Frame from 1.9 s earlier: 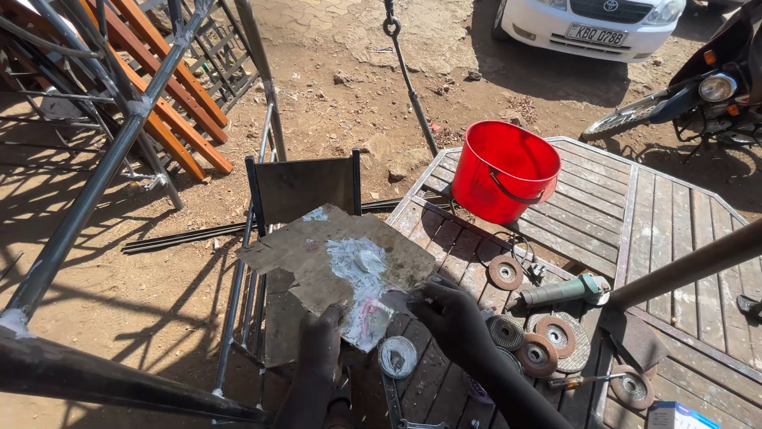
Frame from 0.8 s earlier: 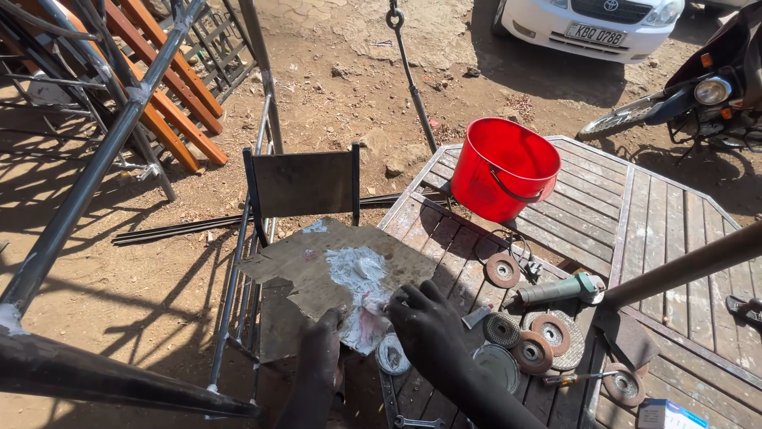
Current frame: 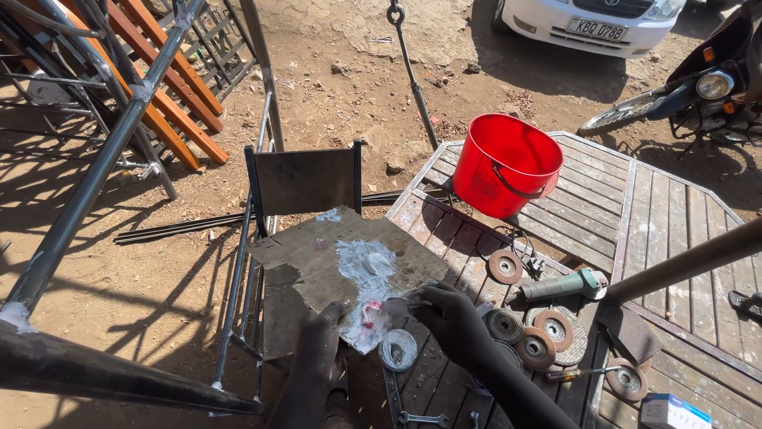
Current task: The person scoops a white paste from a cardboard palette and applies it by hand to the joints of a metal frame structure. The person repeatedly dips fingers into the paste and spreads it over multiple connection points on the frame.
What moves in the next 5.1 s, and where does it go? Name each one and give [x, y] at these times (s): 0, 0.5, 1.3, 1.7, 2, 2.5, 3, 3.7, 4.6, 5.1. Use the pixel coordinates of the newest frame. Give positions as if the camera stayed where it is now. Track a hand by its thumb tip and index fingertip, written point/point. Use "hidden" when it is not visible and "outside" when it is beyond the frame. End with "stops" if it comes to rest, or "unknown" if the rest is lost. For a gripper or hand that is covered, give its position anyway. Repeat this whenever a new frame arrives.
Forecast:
cardboard palette with white paste: [349, 268] [362, 274] [344, 262] [347, 266] [347, 275] [352, 276] [361, 275] [340, 259] [361, 259] [361, 263]
small paste-smeared plastic spreader: [399, 306] [388, 321] [400, 313] [395, 313] [393, 314] [409, 319] [405, 319] [421, 328] [409, 303] [407, 309]
left hand: [346, 304]/[333, 321] [356, 313]/[349, 332] [343, 302]/[331, 314] [347, 309]/[336, 323] [343, 315]/[324, 329] [346, 307]/[343, 319] [355, 302]/[363, 303] [334, 300]/[332, 312] [357, 303]/[343, 325] [355, 305]/[342, 327]
right hand: [409, 309]/[419, 317] [397, 322]/[417, 333] [411, 319]/[418, 328] [404, 314]/[416, 325] [404, 316]/[411, 323] [420, 328]/[430, 338] [407, 329]/[412, 341] [431, 328]/[443, 342] [420, 312]/[424, 318] [422, 310]/[422, 311]

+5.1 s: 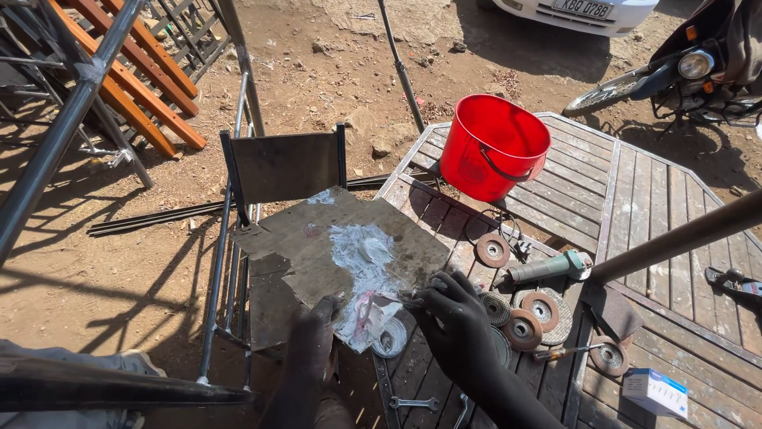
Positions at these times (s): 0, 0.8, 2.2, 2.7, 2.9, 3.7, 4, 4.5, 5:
cardboard palette with white paste: [344, 254] [320, 258] [334, 244] [348, 242] [337, 236] [328, 224] [317, 223] [275, 275] outside
small paste-smeared plastic spreader: [393, 302] [379, 350] [397, 299] [397, 296] [388, 320] [439, 264] [392, 284] [341, 366] [223, 335]
left hand: [339, 297]/[326, 320] [322, 295]/[308, 317] [336, 292]/[335, 293] [352, 277]/[350, 289] [338, 271]/[342, 276] [330, 271]/[327, 259] [322, 276]/[317, 263] [270, 327]/[269, 353] outside
right hand: [408, 302]/[408, 303] [389, 357]/[408, 369] [404, 310]/[415, 320] [401, 308]/[414, 324] [397, 335]/[413, 338] [431, 287]/[432, 263] [388, 312]/[374, 296] [340, 360]/[351, 360] [228, 361]/[224, 359]

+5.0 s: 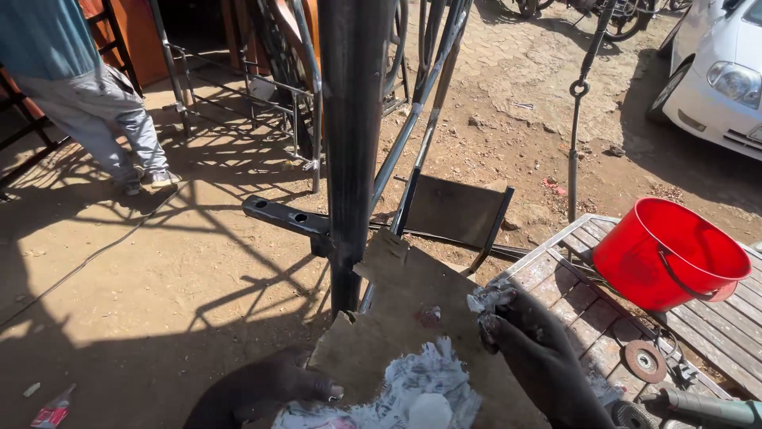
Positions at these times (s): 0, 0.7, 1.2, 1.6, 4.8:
cardboard palette with white paste: [417, 363] [266, 385] [242, 273] [288, 226] [336, 217]
small paste-smeared plastic spreader: [491, 299] [418, 318] [386, 302] [338, 295] [287, 282]
left hand: [339, 395]/[356, 377] [182, 372]/[199, 386] [167, 255]/[204, 257] [237, 205]/[255, 210] [293, 189]/[308, 197]
right hand: [490, 319]/[485, 317] [417, 318]/[431, 302] [376, 308]/[412, 292] [322, 293]/[358, 292] [265, 265]/[297, 254]

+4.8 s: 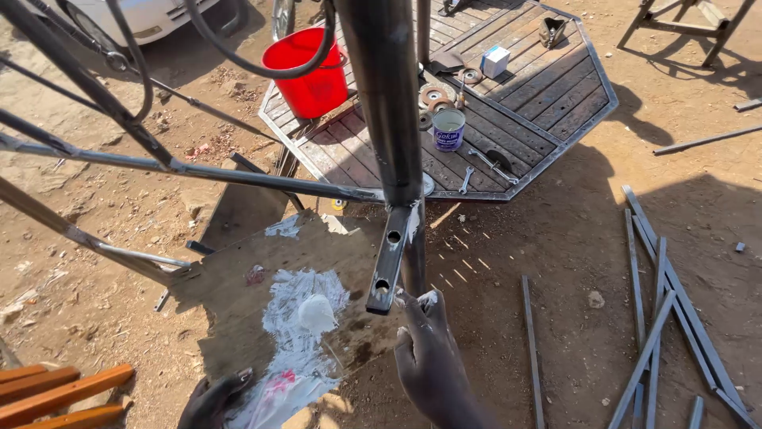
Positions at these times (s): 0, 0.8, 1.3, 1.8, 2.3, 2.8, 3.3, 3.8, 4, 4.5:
cardboard palette with white paste: [292, 310] [308, 319] [319, 311] [306, 311] [308, 311] [311, 311] [316, 318] [316, 318] [316, 317] [300, 328]
small paste-smeared plastic spreader: [425, 299] [450, 246] [469, 205] [452, 168] hidden hidden hidden hidden hidden hidden
left hand: [249, 374]/[255, 358] [281, 370]/[284, 372] [288, 364]/[294, 369] [301, 378]/[296, 360] [292, 374]/[293, 358] [289, 377]/[289, 357] [293, 384]/[293, 365] [295, 384]/[297, 365] [293, 384]/[294, 365] [279, 391]/[281, 378]

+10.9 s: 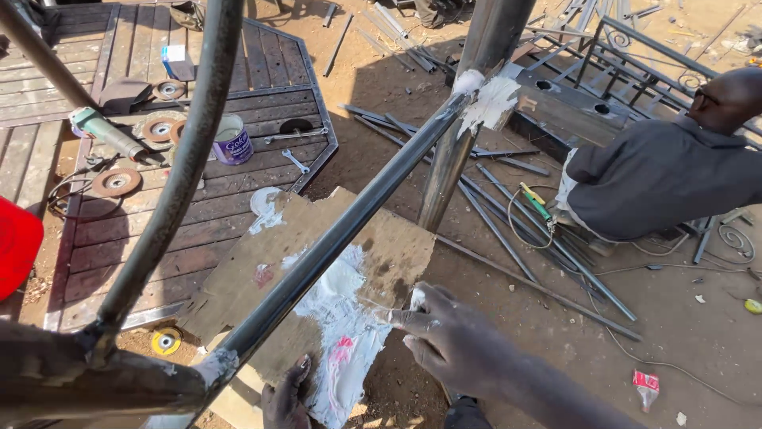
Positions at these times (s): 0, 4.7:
right hand: [412, 338]/[397, 319] [415, 314]/[417, 292]

